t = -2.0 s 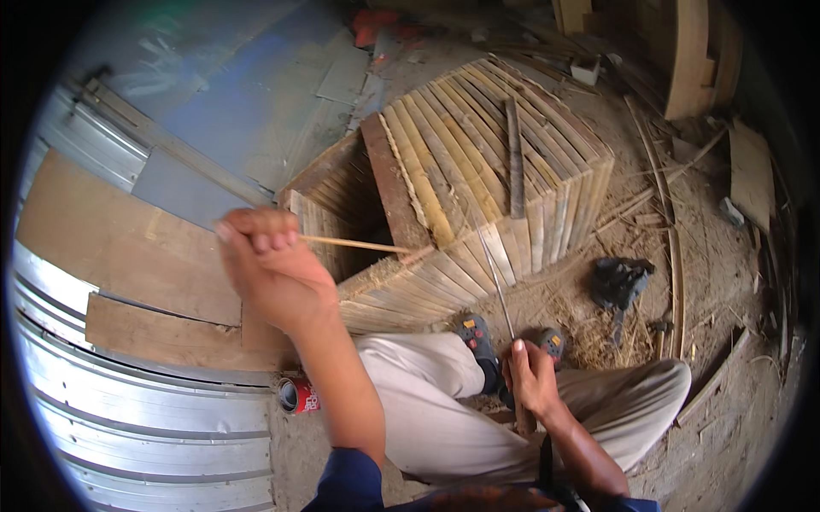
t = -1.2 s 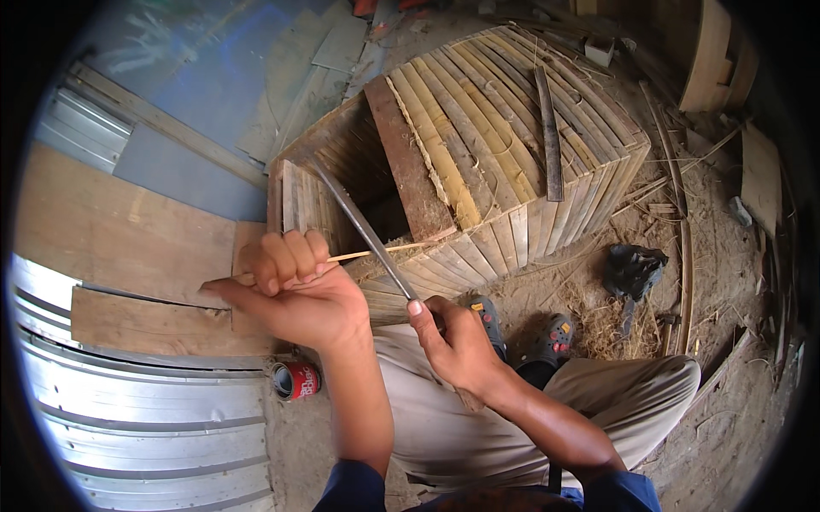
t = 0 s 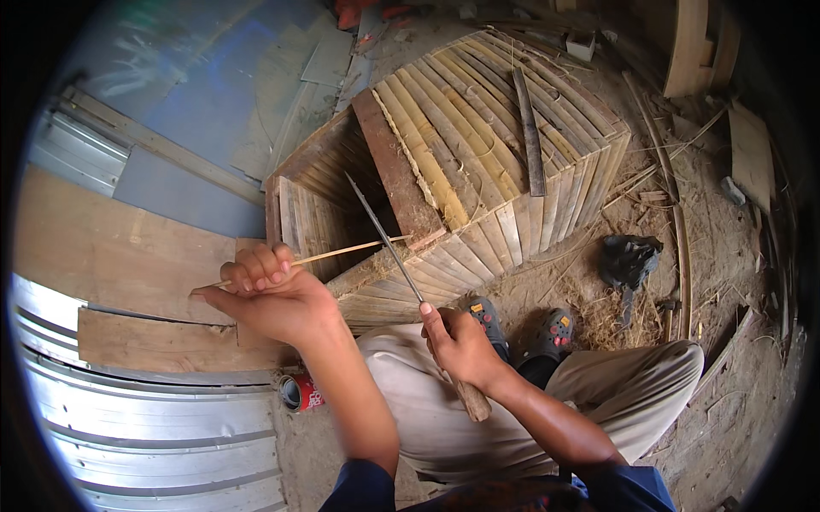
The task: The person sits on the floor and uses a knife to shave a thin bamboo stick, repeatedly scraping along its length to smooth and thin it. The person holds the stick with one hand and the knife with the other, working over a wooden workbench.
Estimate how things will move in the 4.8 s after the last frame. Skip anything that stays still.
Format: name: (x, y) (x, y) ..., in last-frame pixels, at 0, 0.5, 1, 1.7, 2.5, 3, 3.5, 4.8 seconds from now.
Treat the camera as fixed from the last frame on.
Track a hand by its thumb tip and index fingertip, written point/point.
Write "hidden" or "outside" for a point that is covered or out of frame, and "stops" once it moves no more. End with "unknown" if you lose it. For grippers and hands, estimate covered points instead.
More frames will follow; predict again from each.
long knife with wooden handle: (411, 282) (420, 292) (409, 296) (424, 281) (428, 304) (425, 311) (416, 319) (440, 310)
left hand: (195, 298)/(248, 294) (203, 290)/(258, 283) (186, 279)/(244, 277) (184, 292)/(246, 285) (194, 295)/(255, 291) (195, 287)/(254, 284) (198, 277)/(257, 272) (204, 270)/(243, 255)
right hand: (423, 310)/(430, 342) (434, 315)/(442, 346) (435, 319)/(443, 348) (436, 302)/(441, 342) (449, 335)/(456, 363) (453, 334)/(462, 361) (440, 354)/(444, 369) (454, 330)/(458, 357)

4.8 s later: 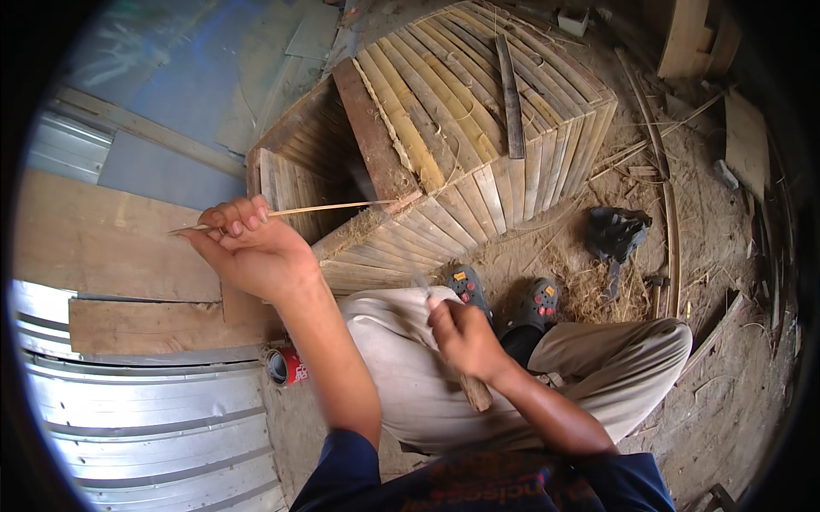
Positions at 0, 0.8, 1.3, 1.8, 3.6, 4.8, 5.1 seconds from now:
thin bamboo stick: (282, 212) (282, 206) (290, 209) (292, 209) (303, 218) (287, 221) (287, 225)
long knife with wooden handle: (418, 275) (409, 263) (398, 271) (357, 280) (355, 275) (370, 265) (343, 262)
left hand: (178, 240)/(215, 223) (185, 226)/(207, 203) (186, 226)/(214, 202) (199, 222)/(214, 196) (192, 244)/(234, 252) (191, 243)/(229, 250) (199, 245)/(235, 247)
right hand: (432, 296)/(437, 325) (424, 291)/(430, 325) (418, 300)/(429, 331) (407, 307)/(417, 329) (398, 304)/(415, 327) (391, 273)/(405, 306) (382, 282)/(401, 307)

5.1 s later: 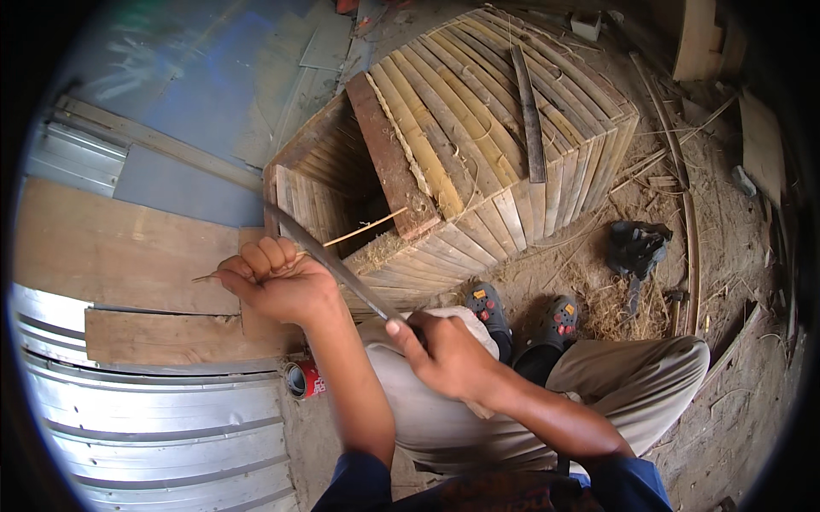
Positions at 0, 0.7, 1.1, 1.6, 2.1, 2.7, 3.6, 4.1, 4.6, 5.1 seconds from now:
thin bamboo stick: (302, 253) (296, 257) (295, 256) (293, 257) (296, 253) (300, 253) (309, 251) (305, 244) (300, 246) (359, 245)
long knife with wooden handle: (360, 289) (407, 279) (381, 277) (350, 295) (416, 279) (414, 278) (418, 282) (442, 277) (423, 298) (567, 266)
left hand: (214, 274)/(250, 277) (197, 287)/(241, 290) (196, 289)/(236, 290) (196, 278)/(235, 280) (196, 273)/(236, 281) (199, 279)/(240, 282) (200, 279)/(244, 282) (200, 267)/(242, 271) (201, 267)/(243, 263) (236, 232)/(254, 220)
right hand: (400, 310)/(419, 333) (427, 313)/(442, 339) (406, 314)/(420, 336) (393, 314)/(411, 339) (432, 309)/(445, 333) (423, 310)/(439, 337) (435, 315)/(451, 343) (453, 309)/(461, 342) (441, 331)/(450, 348) (534, 305)/(523, 303)

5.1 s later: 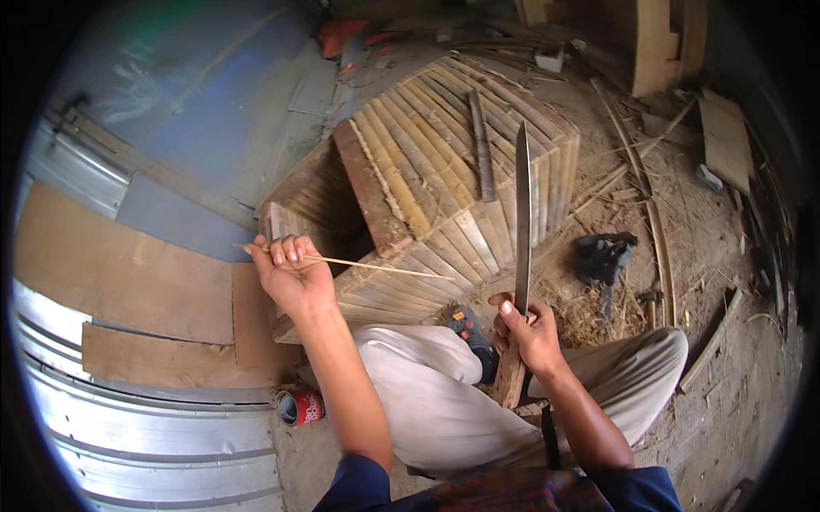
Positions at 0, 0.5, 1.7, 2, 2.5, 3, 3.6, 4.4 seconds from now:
thin bamboo stick: (346, 262) (437, 265) (277, 217) (296, 229) (293, 240) (293, 242) (298, 236) (558, 277)
long knife with wooden handle: (523, 269) (564, 286) (455, 289) (391, 282) (373, 267) (393, 270) (400, 280) (624, 216)
left hand: (244, 248)/(260, 239) (343, 216)/(359, 204) (240, 211)/(280, 225) (263, 224)/(297, 238) (260, 234)/(293, 243) (261, 237)/(292, 248) (270, 230)/(304, 241) (539, 296)/(542, 313)
right hand: (496, 304)/(489, 306) (532, 316)/(528, 321) (460, 322)/(457, 343) (408, 310)/(412, 332) (385, 299)/(393, 325) (396, 292)/(402, 325) (408, 293)/(414, 328) (576, 238)/(576, 239)

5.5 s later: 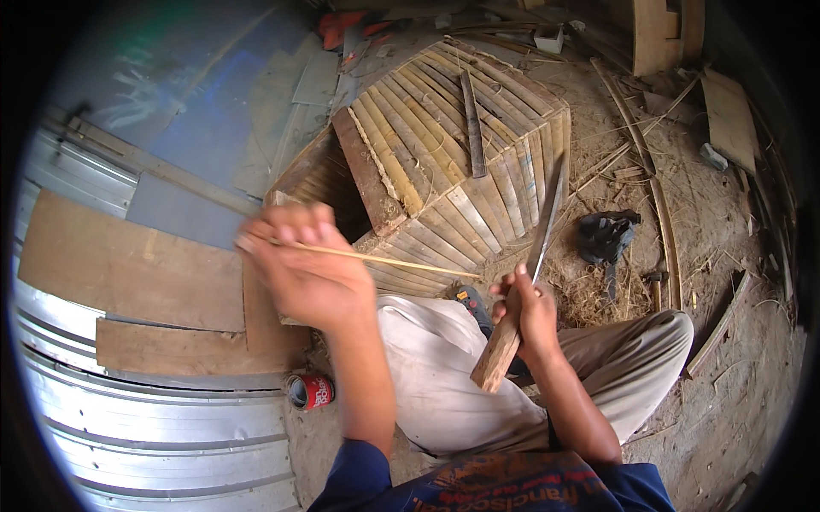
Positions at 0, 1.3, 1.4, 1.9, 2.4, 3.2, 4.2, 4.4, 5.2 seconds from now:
thin bamboo stick: (359, 256) (313, 235) (306, 235) (301, 239) (297, 236) (299, 229) (303, 235) (312, 237) (303, 236)
long knife with wooden handle: (536, 260) (325, 258) (343, 255) (342, 271) (375, 267) (412, 258) (365, 263) (346, 280) (372, 284)
left hand: (241, 243)/(270, 238) (204, 259)/(232, 250) (202, 261)/(231, 251) (202, 251)/(227, 256) (201, 249)/(225, 246) (205, 238)/(235, 229) (218, 246)/(241, 250) (215, 252)/(237, 254) (214, 246)/(238, 247)
right hand: (521, 265)/(508, 282) (358, 282)/(376, 309) (362, 281)/(379, 310) (369, 283)/(394, 316) (389, 290)/(404, 320) (422, 282)/(434, 317) (380, 286)/(402, 325) (377, 297)/(400, 328) (401, 296)/(425, 327)

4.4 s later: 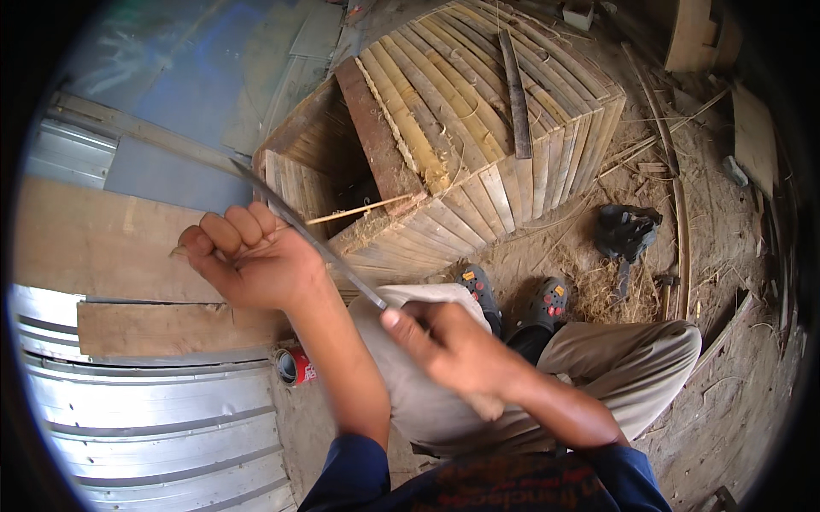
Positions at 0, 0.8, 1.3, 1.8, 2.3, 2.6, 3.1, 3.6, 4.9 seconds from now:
thin bamboo stick: (309, 223) (298, 221) (293, 218) (287, 220) (312, 224) (320, 227) (289, 230) (296, 226) (296, 223)
long knife with wooden handle: (351, 275) (381, 276) (447, 255) (460, 250) (377, 244) (389, 242) (430, 236) (336, 253) (381, 259)
left hand: (182, 247)/(210, 250) (181, 239)/(211, 239) (180, 244)/(221, 243) (172, 254)/(224, 244) (189, 259)/(246, 247) (193, 268)/(252, 256) (165, 273)/(221, 267) (171, 262)/(226, 257) (169, 258)/(220, 254)
right hand: (393, 302)/(414, 331) (418, 296)/(441, 328) (458, 279)/(466, 307) (478, 274)/(484, 287) (400, 266)/(413, 275) (415, 263)/(426, 278) (448, 258)/(452, 269) (380, 285)/(393, 293) (412, 278)/(432, 285)

